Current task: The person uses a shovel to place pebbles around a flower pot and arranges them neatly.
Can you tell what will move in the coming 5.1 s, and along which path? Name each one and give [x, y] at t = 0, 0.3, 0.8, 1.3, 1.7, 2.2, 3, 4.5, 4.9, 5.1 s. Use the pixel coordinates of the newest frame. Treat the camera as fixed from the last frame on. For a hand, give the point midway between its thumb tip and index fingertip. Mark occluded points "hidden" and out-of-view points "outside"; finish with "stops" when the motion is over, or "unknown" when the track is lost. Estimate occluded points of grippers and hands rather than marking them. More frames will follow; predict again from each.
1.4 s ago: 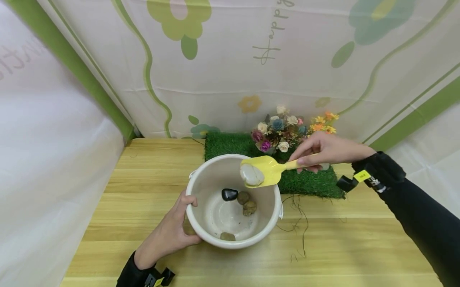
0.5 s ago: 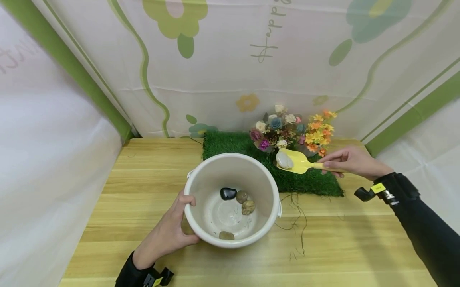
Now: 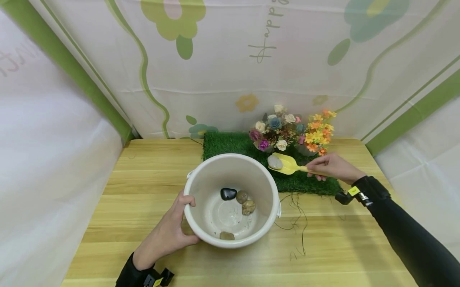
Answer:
yellow plastic shovel: [294, 167] [291, 167] [290, 165] [292, 164] [301, 164] [309, 163] [295, 158] [238, 179] [242, 183] [243, 182]
white pebble: [275, 162] [273, 161] [271, 161] [266, 160] [265, 161] [265, 161] [265, 161] hidden hidden hidden
right hand: [311, 169] [307, 169] [304, 168] [305, 168] [315, 167] [328, 167] [317, 160] [248, 174] [249, 176] [248, 169]

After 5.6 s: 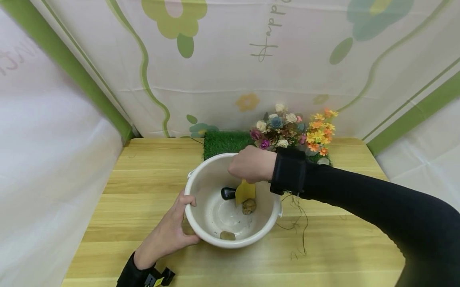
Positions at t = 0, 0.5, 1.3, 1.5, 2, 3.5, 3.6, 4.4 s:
yellow plastic shovel: [247, 186] [248, 191] [248, 200] [247, 203] [244, 207] [237, 206] [236, 206] [236, 201]
mottled tan pebble: [249, 206] [250, 210] [249, 221] [249, 223] [246, 231] [230, 232] [228, 231] [223, 227]
right hand: [246, 173] [245, 181] [250, 189] [250, 192] [247, 203] [243, 197] [243, 196] [245, 191]

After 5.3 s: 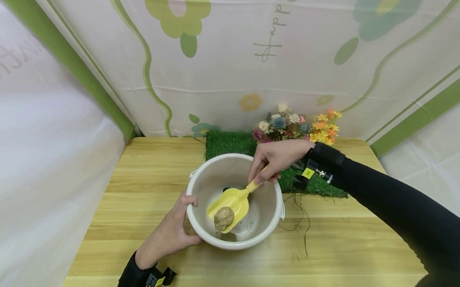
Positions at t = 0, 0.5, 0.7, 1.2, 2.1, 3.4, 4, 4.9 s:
yellow plastic shovel: [241, 196] [250, 184] [258, 172] [285, 157] [310, 166] [311, 165] [312, 165] [315, 170]
mottled tan pebble: [224, 218] [230, 200] [237, 185] [263, 161] [293, 162] [295, 157] [286, 153] [286, 153]
right hand: [254, 185] [266, 173] [277, 164] [307, 155] [331, 168] [326, 168] [327, 166] [331, 176]

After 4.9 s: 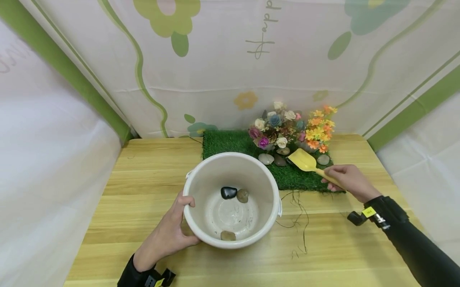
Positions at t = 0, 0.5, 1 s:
yellow plastic shovel: [312, 167] [304, 177] [298, 184]
right hand: [328, 173] [315, 185] [305, 194]

